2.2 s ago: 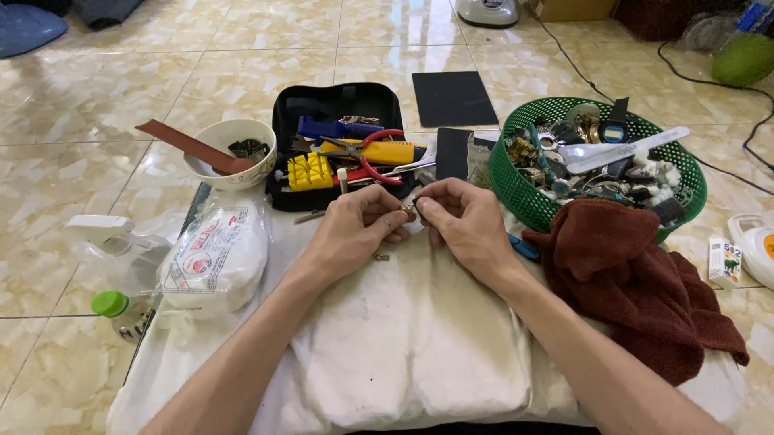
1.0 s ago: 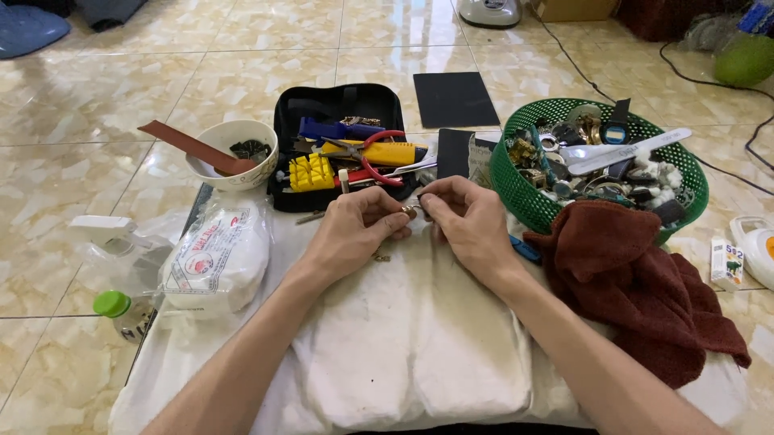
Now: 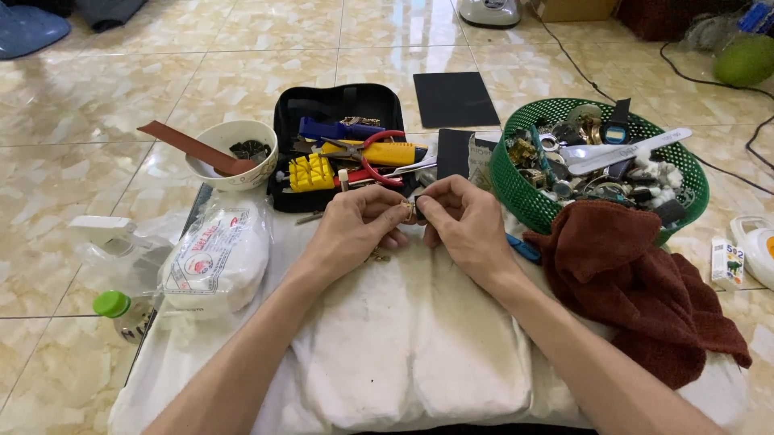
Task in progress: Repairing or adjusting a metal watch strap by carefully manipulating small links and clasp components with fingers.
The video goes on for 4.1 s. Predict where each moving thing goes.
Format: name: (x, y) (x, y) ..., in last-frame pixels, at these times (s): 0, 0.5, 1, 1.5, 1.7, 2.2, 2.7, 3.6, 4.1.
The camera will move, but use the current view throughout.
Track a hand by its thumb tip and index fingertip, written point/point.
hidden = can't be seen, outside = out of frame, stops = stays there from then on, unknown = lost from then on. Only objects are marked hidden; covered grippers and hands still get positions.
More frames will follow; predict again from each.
left hand: (406, 210)/(407, 205) (405, 211)/(408, 206) (404, 212)/(409, 205) (406, 217)/(408, 205) (407, 217)/(409, 205) (404, 225)/(408, 212) stops

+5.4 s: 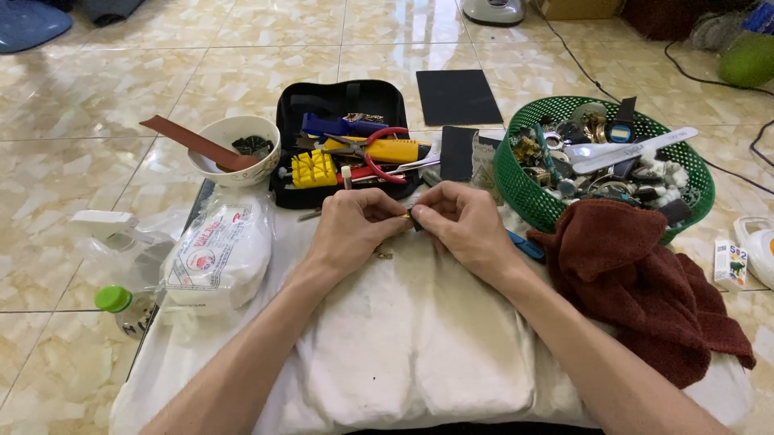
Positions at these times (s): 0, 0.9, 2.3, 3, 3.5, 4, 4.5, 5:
gold metal watch strap: (405, 217) (407, 215) (408, 215) (408, 215) (407, 216) (407, 216) (402, 212) (385, 225)
left hand: (405, 226)/(404, 213) (407, 226)/(404, 213) (407, 225)/(404, 212) (406, 225)/(405, 214) (406, 225)/(405, 214) (408, 225)/(405, 214) (407, 224)/(404, 208) (411, 206)/(404, 188)

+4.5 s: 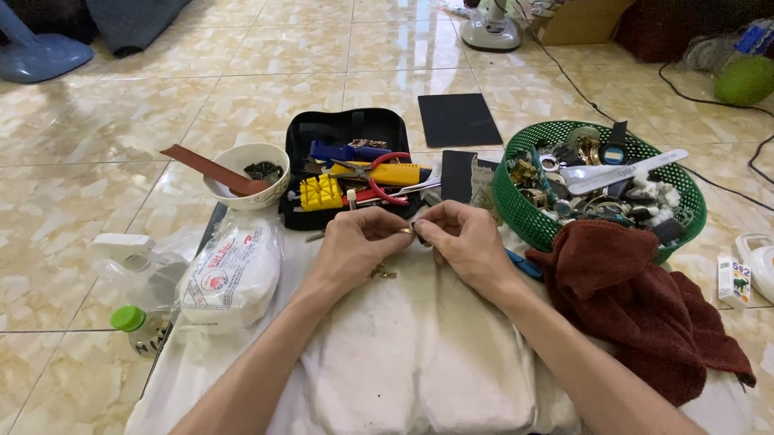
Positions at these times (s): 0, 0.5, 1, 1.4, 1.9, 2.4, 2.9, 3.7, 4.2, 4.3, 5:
gold metal watch strap: (405, 232) (389, 246) (407, 224) (404, 221) (410, 229) (408, 227) stops
left hand: (410, 244)/(407, 228) (413, 227)/(407, 209) (421, 243)/(414, 219) (408, 232)/(413, 225) (412, 233)/(416, 232) (410, 228)/(410, 229) (415, 230)/(417, 228) (412, 227)/(414, 229) stops

